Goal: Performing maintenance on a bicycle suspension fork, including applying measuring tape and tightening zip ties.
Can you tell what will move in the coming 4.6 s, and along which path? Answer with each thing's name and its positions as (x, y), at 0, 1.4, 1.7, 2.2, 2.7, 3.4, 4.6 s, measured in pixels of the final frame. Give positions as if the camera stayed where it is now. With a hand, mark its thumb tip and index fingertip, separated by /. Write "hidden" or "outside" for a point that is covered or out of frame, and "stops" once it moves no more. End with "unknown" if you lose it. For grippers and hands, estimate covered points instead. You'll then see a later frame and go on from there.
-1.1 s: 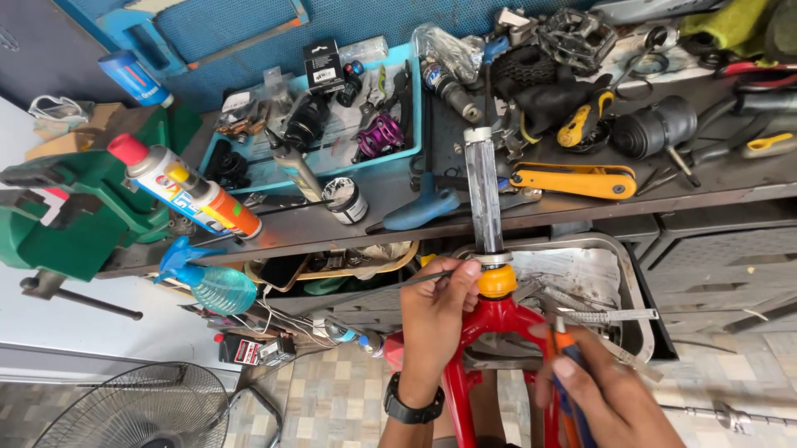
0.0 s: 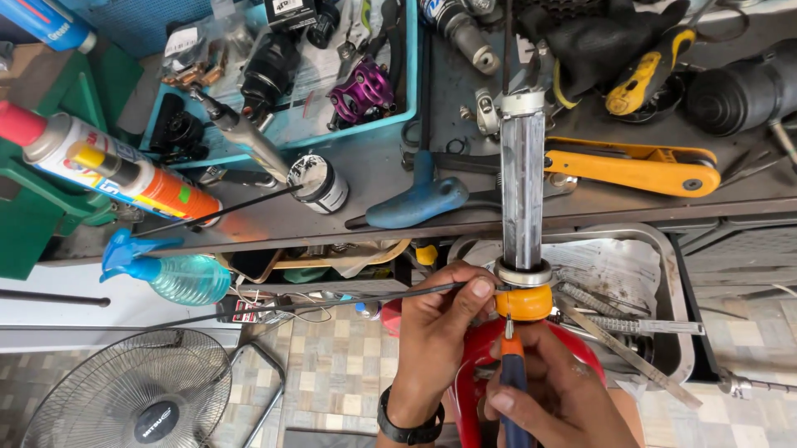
orange and blue utility knife: (513, 380) (522, 385) (513, 385) (507, 380) (495, 379) stops
long black zip tie: (318, 305) (335, 301) (331, 302) (329, 302) (341, 303) (376, 283) (395, 282)
right hand: (499, 396)/(501, 348) (520, 378)/(496, 364) (511, 368)/(490, 359) (514, 367)/(490, 359) (507, 364)/(490, 350) (499, 367)/(488, 344) (517, 357)/(492, 347)

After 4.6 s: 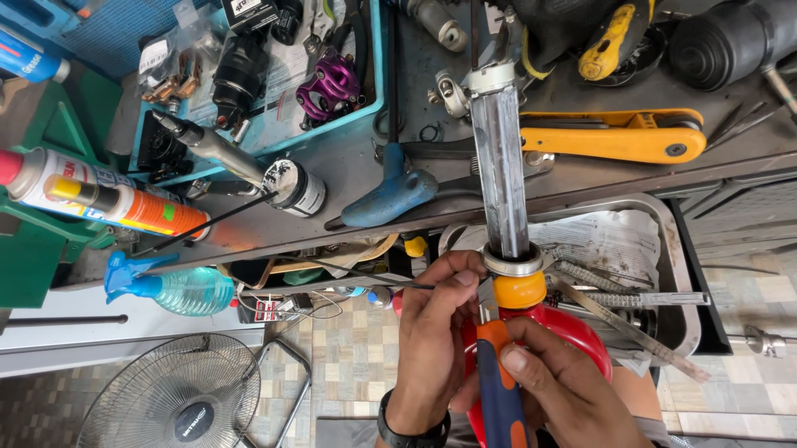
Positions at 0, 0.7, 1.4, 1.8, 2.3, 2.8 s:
orange and blue utility knife: (498, 371) (499, 372) (498, 373) (497, 378) (503, 390) (533, 384)
long black zip tie: (380, 280) (361, 316) (396, 357) (380, 360) (429, 374) (340, 344)
left hand: (468, 278)/(485, 270) (464, 281)/(480, 275) (501, 304)/(488, 281) (503, 306)/(488, 291) (508, 318)/(492, 295) (483, 322)/(448, 258)
right hand: (517, 344)/(494, 335) (515, 347)/(492, 334) (520, 358)/(507, 337) (510, 359)/(494, 336) (520, 371)/(497, 339) (554, 394)/(541, 373)

